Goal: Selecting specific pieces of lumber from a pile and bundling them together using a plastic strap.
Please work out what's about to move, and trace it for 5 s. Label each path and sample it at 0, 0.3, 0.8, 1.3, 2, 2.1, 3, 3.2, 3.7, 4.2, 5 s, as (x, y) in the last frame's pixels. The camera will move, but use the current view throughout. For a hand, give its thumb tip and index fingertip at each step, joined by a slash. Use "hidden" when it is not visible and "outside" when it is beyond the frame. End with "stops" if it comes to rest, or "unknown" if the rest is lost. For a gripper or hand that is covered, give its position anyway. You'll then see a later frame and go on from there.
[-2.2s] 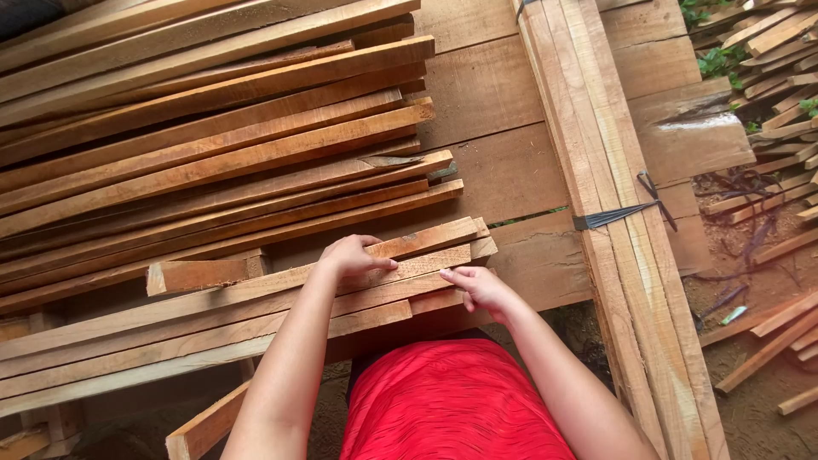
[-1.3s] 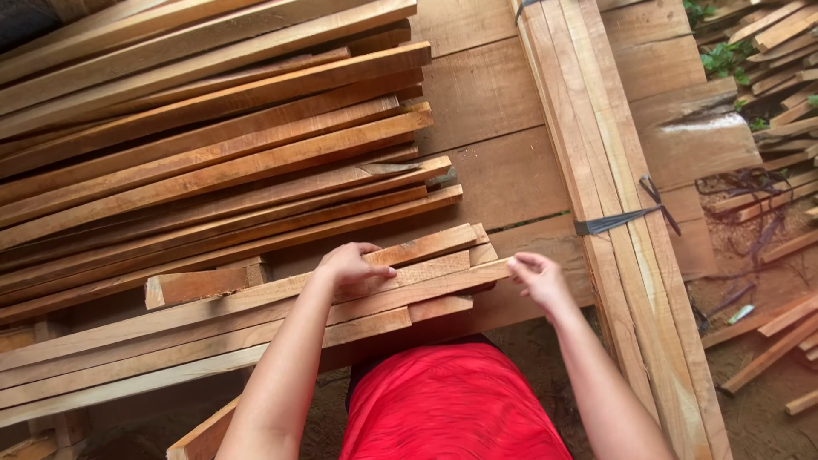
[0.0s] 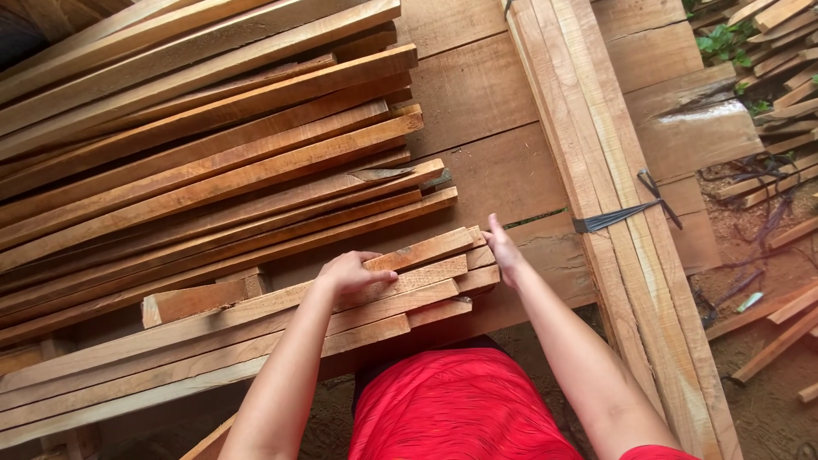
left hand: (394, 279)/(378, 257) (397, 278)/(377, 256) (399, 276)/(377, 253) (401, 279)/(376, 254) (403, 279)/(379, 252) (405, 280)/(380, 254) (403, 278)/(384, 255) (402, 279)/(384, 255) (405, 278)/(385, 256) (402, 279)/(384, 258) (404, 333)/(385, 265)
right hand: (488, 217)/(481, 230) (505, 209)/(473, 222) (467, 300)/(478, 299) (513, 286)/(522, 280) (513, 263)/(509, 267) (522, 237)/(507, 243) (505, 226)/(480, 242) (499, 231)/(498, 241) (498, 210)/(468, 223) (481, 205)/(458, 222) (488, 234)/(489, 237)

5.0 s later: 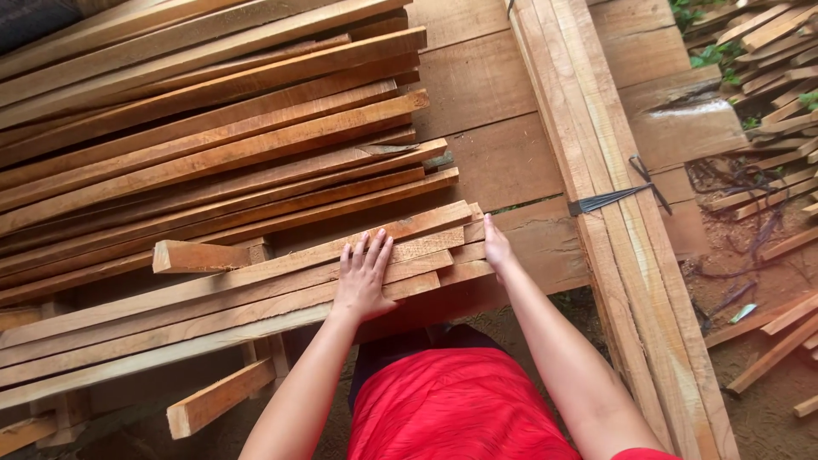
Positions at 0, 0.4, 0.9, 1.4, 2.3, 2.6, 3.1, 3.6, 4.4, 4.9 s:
stack of pale wooden slats: (236, 309) (231, 315) (231, 308) (254, 313) (259, 310) (247, 312) (254, 307) (251, 300) (262, 302) (262, 301)
left hand: (401, 306)/(387, 238) (414, 294)/(387, 240) (387, 251)/(376, 234) (402, 248)/(388, 232) (410, 253)/(390, 236) (410, 260)/(388, 235) (416, 262)/(395, 234) (437, 280)/(423, 257) (489, 266)/(477, 248) (451, 290)/(438, 262)
right hand: (487, 217)/(489, 223) (490, 220)/(488, 220) (488, 198)/(484, 206) (473, 198)/(474, 203) (494, 251)/(492, 228) (503, 190)/(480, 195) (486, 184)/(461, 205) (499, 207)/(483, 211) (497, 210)/(471, 211) (497, 215)/(480, 213)

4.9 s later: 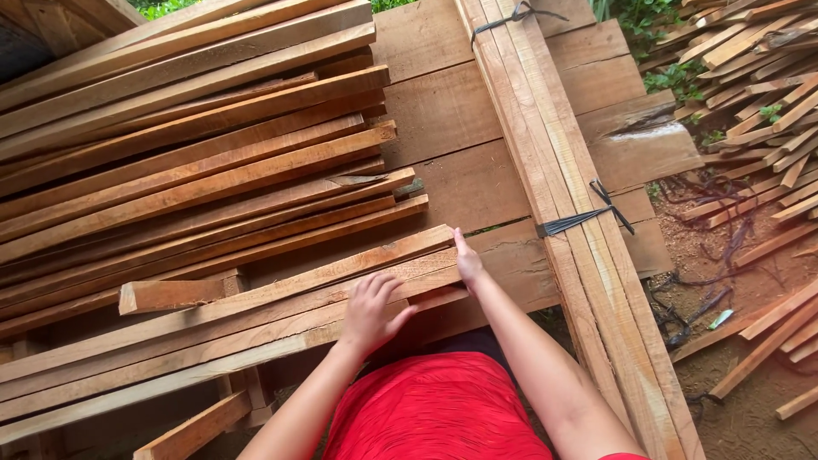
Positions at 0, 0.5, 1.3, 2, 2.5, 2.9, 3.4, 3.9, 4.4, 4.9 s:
stack of pale wooden slats: (224, 330) (223, 329) (218, 335) (224, 328) (225, 329) (213, 328) (217, 329) (194, 344) (152, 362) (105, 372)
left hand: (413, 308)/(399, 280) (378, 321)/(368, 300) (412, 309)/(407, 287) (428, 310)/(412, 258) (414, 309)/(408, 253) (415, 309)/(408, 253) (410, 310)/(405, 255) (388, 318)/(379, 275) (188, 368)/(144, 322) (136, 399)/(92, 344)
right hand: (459, 229)/(445, 228) (455, 231)/(440, 236) (446, 232)/(438, 241) (452, 232)/(435, 239) (455, 256)/(441, 260) (447, 251)/(432, 258) (445, 230)/(428, 246) (429, 231)/(438, 222) (263, 332)/(284, 288) (234, 320)/(262, 281)

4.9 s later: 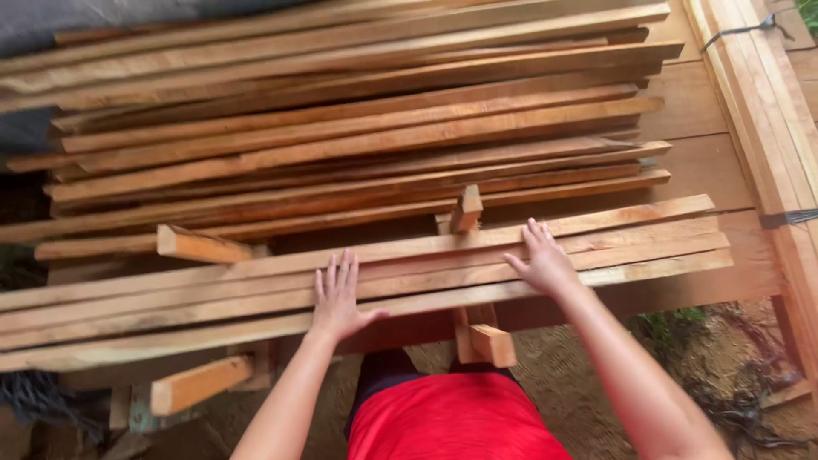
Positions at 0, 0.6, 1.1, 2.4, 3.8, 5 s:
stack of pale wooden slats: (364, 284) (331, 289) (328, 291) (324, 288) (332, 292) (334, 291)
left hand: (387, 315)/(352, 254) (332, 333)/(322, 264) (336, 330)/(325, 274) (344, 302)/(310, 262) (354, 329)/(328, 272) (357, 329)/(333, 271)
right hand: (505, 251)/(527, 221) (359, 330)/(359, 270) (350, 329)/(354, 263) (340, 292)/(357, 252) (337, 245)/(371, 252) (343, 273)/(354, 251)

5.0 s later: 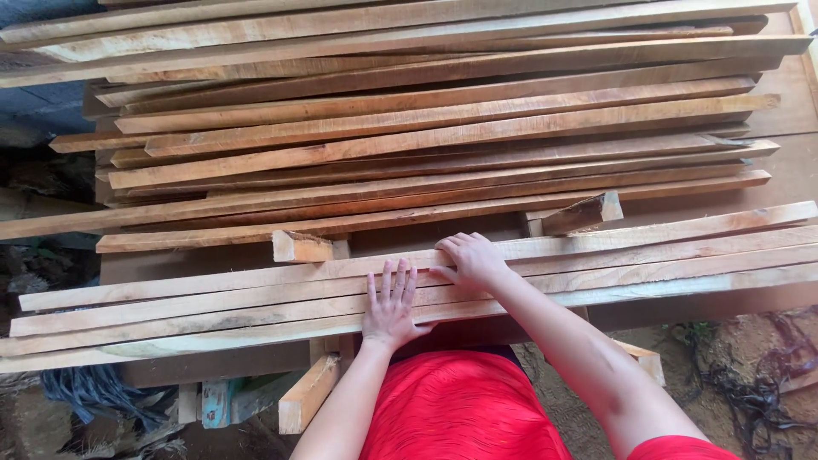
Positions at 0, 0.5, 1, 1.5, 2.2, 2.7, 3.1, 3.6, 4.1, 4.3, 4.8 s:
left hand: (435, 327)/(411, 267) (439, 327)/(413, 267) (437, 327)/(413, 263) (436, 332)/(415, 270) (444, 326)/(409, 265) (425, 280)/(397, 248) (423, 282)/(393, 246) (422, 279)/(393, 245) (424, 289)/(396, 253) (425, 290)/(396, 253) (433, 324)/(416, 264)
right hand: (431, 272)/(439, 247) (434, 271)/(441, 249) (424, 261)/(443, 259) (423, 261)/(442, 256) (433, 267)/(435, 248) (426, 262)/(439, 250) (418, 247)/(443, 253) (428, 244)/(443, 241) (428, 285)/(453, 242) (428, 285)/(451, 243) (429, 316)/(440, 255)

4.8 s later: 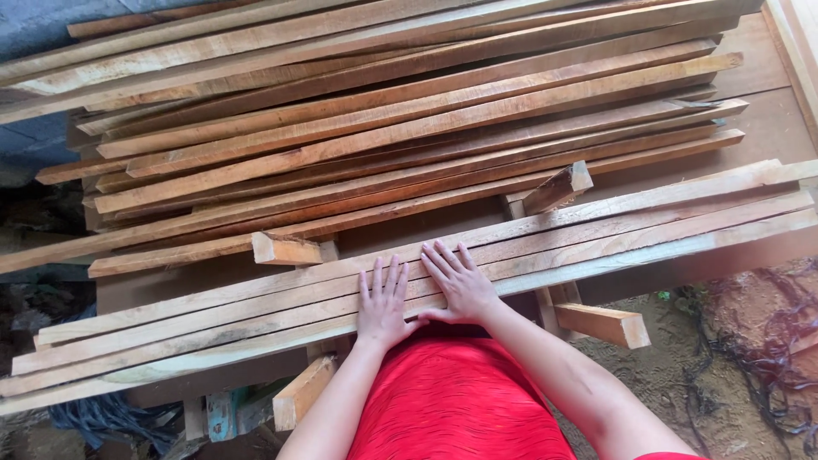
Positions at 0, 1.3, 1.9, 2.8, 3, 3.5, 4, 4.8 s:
stack of pale wooden slats: (412, 281) (412, 281) (410, 282) (385, 303) (377, 310) (313, 313) stops
left hand: (427, 322)/(404, 264) (421, 319)/(402, 261) (422, 318)/(415, 262) (359, 320)/(377, 317) (360, 336)/(379, 328) (230, 390)/(249, 378) (215, 363)/(245, 336) (213, 368)/(240, 347)
right hand: (422, 314)/(426, 253) (422, 314)/(426, 253) (427, 320)/(425, 260) (386, 279)/(419, 264) (381, 287)/(378, 263) (228, 323)/(233, 279) (184, 319)/(224, 310) (220, 332)/(214, 298)

